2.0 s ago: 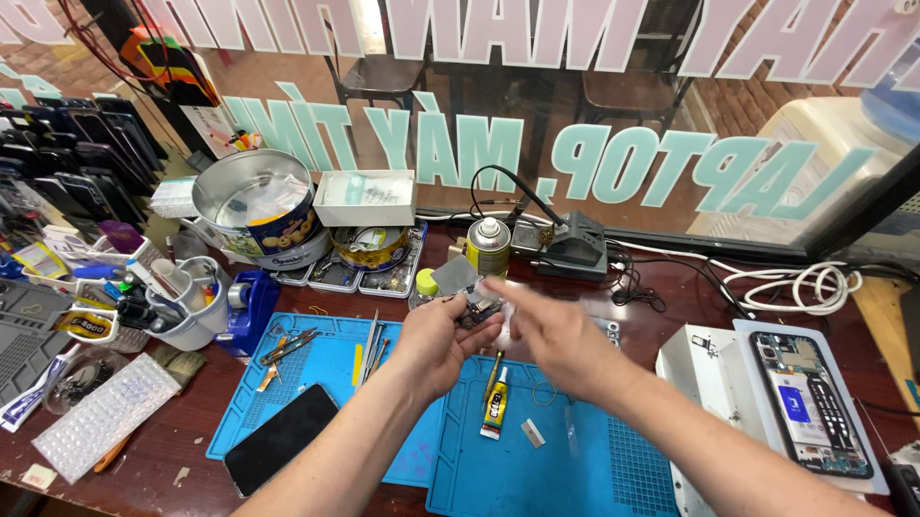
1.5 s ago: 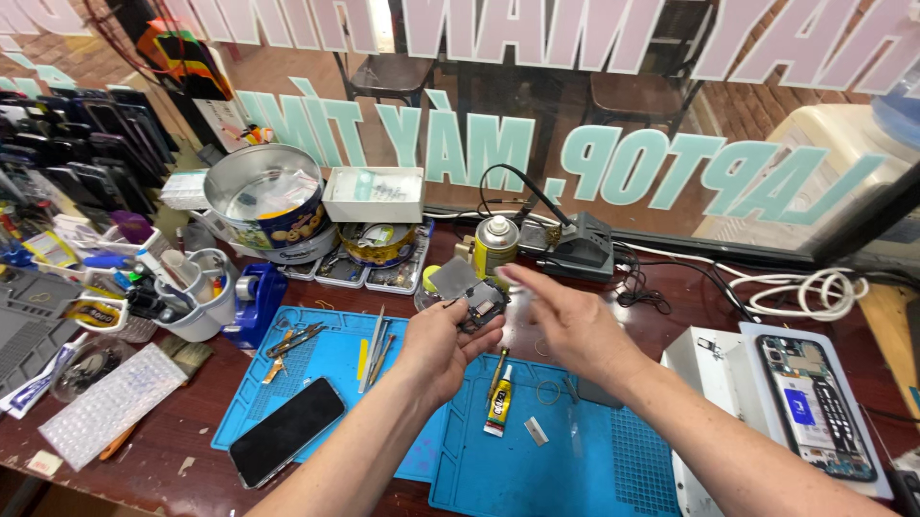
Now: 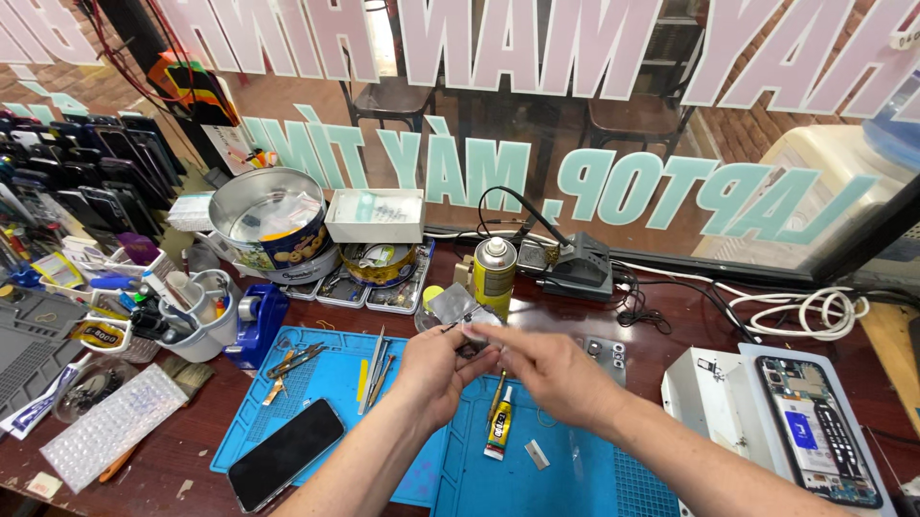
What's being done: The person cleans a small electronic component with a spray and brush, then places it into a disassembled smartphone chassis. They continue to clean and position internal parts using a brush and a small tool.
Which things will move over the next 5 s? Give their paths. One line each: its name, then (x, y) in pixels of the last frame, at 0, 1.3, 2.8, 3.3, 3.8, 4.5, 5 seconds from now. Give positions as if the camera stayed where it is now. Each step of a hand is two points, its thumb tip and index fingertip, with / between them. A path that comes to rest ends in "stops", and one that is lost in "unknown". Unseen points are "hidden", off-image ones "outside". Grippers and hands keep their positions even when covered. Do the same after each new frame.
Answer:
pink and white toothbrush: (525, 353) (554, 264) (521, 345) (521, 337) (537, 322) (537, 340) (531, 354)
left hand: (471, 323)/(483, 325) (447, 330)/(464, 335) (461, 321)/(476, 323) (457, 320)/(473, 324) (452, 324)/(469, 329) (459, 328)/(475, 331) (459, 328)/(476, 334)
right hand: (501, 347)/(470, 311) (531, 261)/(500, 232) (506, 346)/(473, 309) (513, 342)/(474, 306) (517, 325)/(490, 292) (524, 347)/(489, 311) (520, 355)/(490, 320)

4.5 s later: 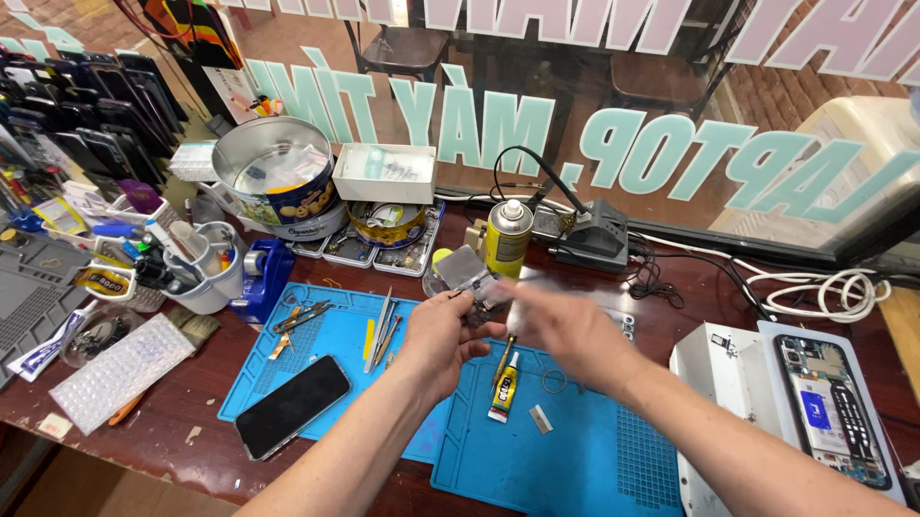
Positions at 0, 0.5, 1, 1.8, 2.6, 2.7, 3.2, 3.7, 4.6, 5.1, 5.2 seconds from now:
black phone board cover with grey foil flap: (471, 279) (471, 283) (470, 291) (487, 303) (661, 383) (694, 394) (836, 406) (820, 397) (818, 401) (600, 319) (568, 333)
pink and white toothbrush: (549, 309) (543, 323) (552, 304) (602, 429) (862, 384) (897, 403) (883, 407) (898, 399) (919, 403) (729, 376) (663, 388)
left hand: (467, 293)/(483, 297) (467, 294)/(485, 300) (466, 298)/(479, 305) (476, 308)/(492, 314) (640, 374)/(650, 388) (676, 372)/(690, 387) (810, 407)/(837, 421) (796, 402)/(817, 412) (800, 405)/(822, 417) (598, 329)/(601, 335) (566, 343)/(572, 350)
right hand: (535, 315)/(501, 277) (530, 324)/(501, 286) (522, 306)/(493, 265) (576, 396)/(574, 391) (853, 394)/(863, 350) (895, 420)/(901, 376) (899, 430)/(873, 390) outside/(886, 381) outside/(892, 376) (752, 382)/(733, 366) (685, 395)/(676, 389)

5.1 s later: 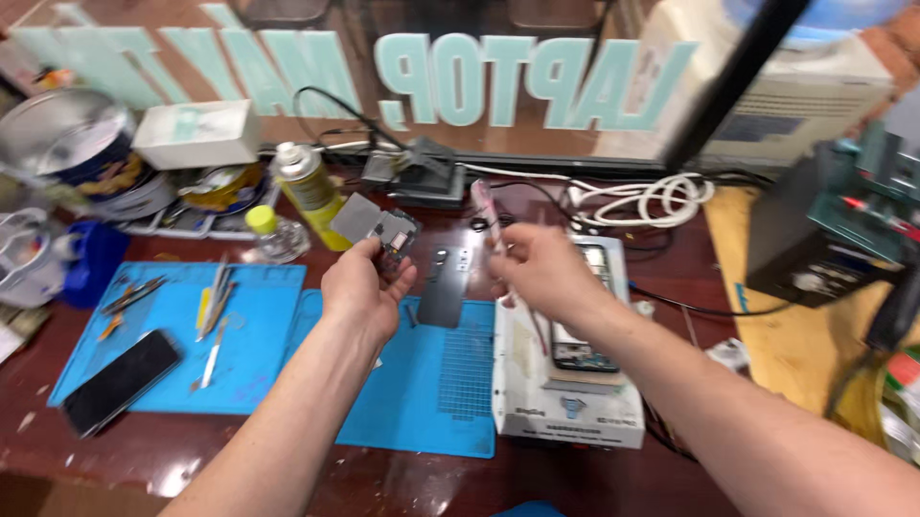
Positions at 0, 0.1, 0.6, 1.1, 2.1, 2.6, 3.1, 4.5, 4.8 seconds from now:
black phone board cover with grey foil flap: (378, 231) (353, 250) (322, 280) (483, 267) (567, 295) (563, 308) (563, 308) (542, 309) (540, 310)
pink and white toothbrush: (507, 267) (466, 291) (442, 365) stops
left hand: (375, 240)/(383, 246) (352, 259)/(361, 265) (330, 288)/(333, 292) (453, 268)/(460, 254) (547, 277)/(547, 259) (539, 296)/(542, 276) (539, 288)/(545, 280) (515, 284)/(524, 277) (512, 286)/(522, 279)
right hand: (491, 264)/(485, 254) (454, 289)/(455, 286) (425, 367)/(424, 351) (506, 229)/(490, 260) (641, 267)/(628, 265) (642, 279)/(629, 277) (624, 272)/(614, 275) (628, 282)/(612, 274) (619, 281)/(602, 268)

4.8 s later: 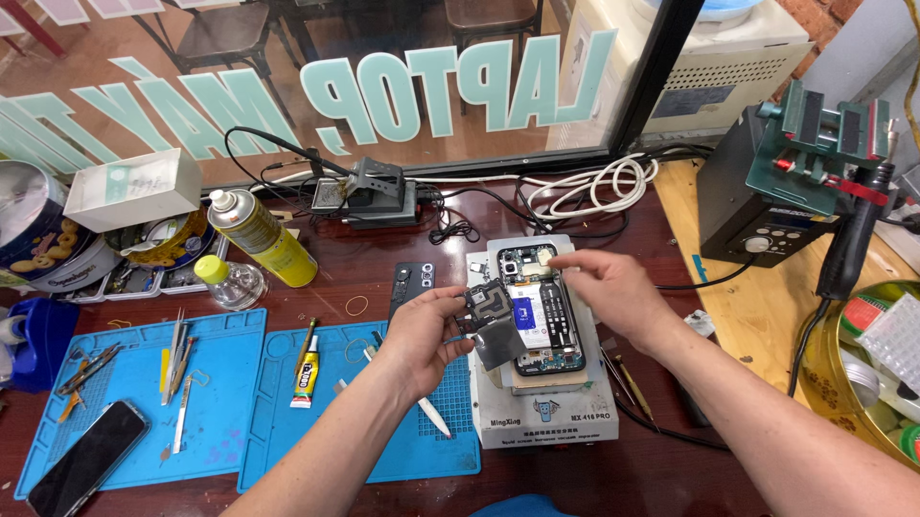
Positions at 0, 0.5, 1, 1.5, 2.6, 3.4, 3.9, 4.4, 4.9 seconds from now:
black phone board cover with grey foil flap: (492, 322) (492, 320) (492, 322) (494, 322) (503, 323) (526, 321) (535, 280) stops
left hand: (460, 302)/(470, 293) (461, 302)/(471, 292) (459, 303)/(471, 293) (464, 302)/(473, 295) (464, 300)/(481, 295) (486, 286)/(505, 288) (491, 265)/(488, 251) (507, 281)/(501, 251) (503, 276)/(502, 250)
right hand: (565, 279)/(548, 267) (569, 278)/(562, 266) (565, 282)/(563, 269) (563, 281)/(561, 268) (563, 281)/(559, 266) (534, 293)/(523, 283) (547, 253)/(539, 245) (541, 252)/(539, 235) (543, 259)/(545, 239)

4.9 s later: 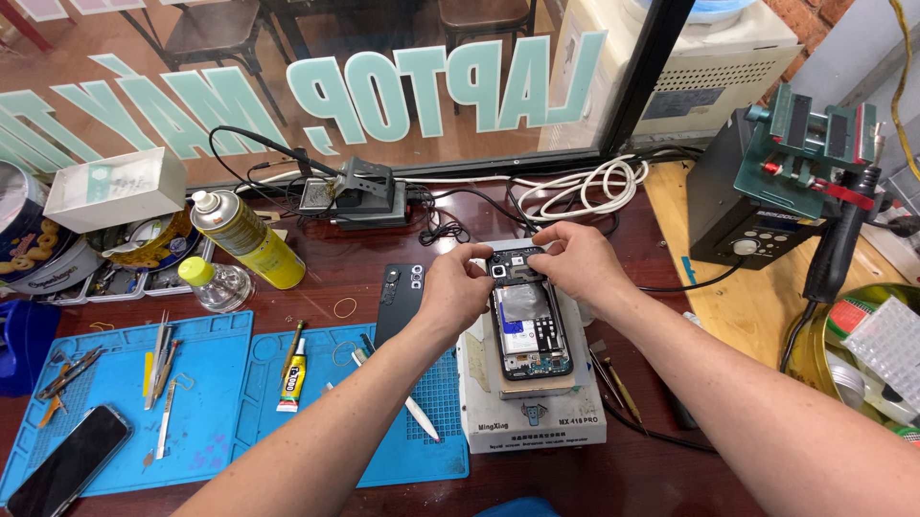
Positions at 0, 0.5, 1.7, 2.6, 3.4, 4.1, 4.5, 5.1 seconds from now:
left hand: (493, 281)/(493, 254) (516, 280)/(514, 253) (514, 286)/(509, 275) (518, 275)/(512, 272) (523, 274)/(510, 265) (522, 277)/(535, 257) (481, 261)/(477, 249) (490, 258)/(488, 259)
right hand: (533, 264)/(536, 243) (532, 261)/(536, 248) (513, 255)/(540, 252) (539, 257)/(537, 249) (546, 267)/(547, 266) (548, 269)/(550, 266) (546, 273)/(549, 259) (529, 269)/(538, 249)

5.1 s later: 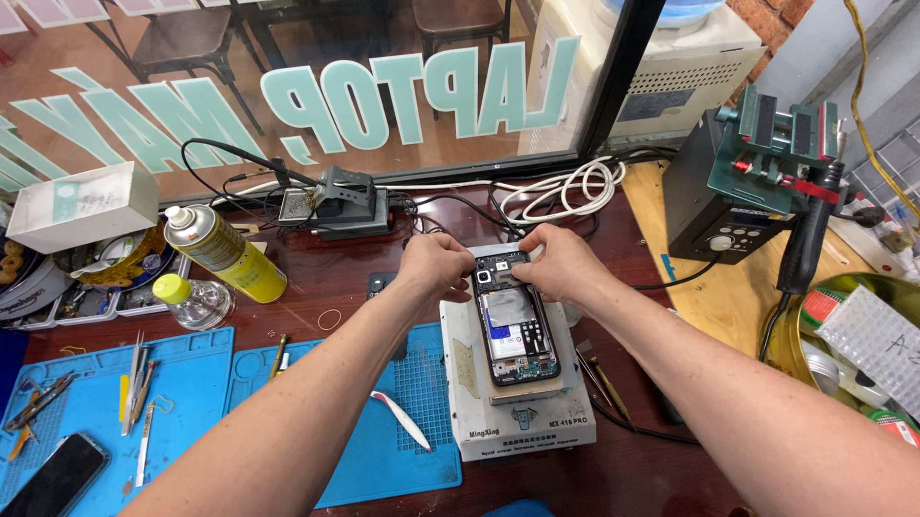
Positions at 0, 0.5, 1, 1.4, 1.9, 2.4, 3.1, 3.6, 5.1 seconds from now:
left hand: (473, 264)/(472, 264) (468, 273)/(470, 264) (468, 276)/(470, 267) (476, 276)/(473, 263) (482, 289)/(473, 261) (497, 279)/(467, 257) (500, 283)/(490, 264) (502, 285)/(491, 265) (497, 305)/(489, 274)
right hand: (513, 273)/(521, 252) (514, 274)/(522, 253) (515, 276)/(523, 255) (513, 275)/(522, 253) (507, 282)/(529, 247) (512, 269)/(521, 254) (523, 253)/(521, 252) (524, 258)/(524, 254) (541, 294)/(526, 281)

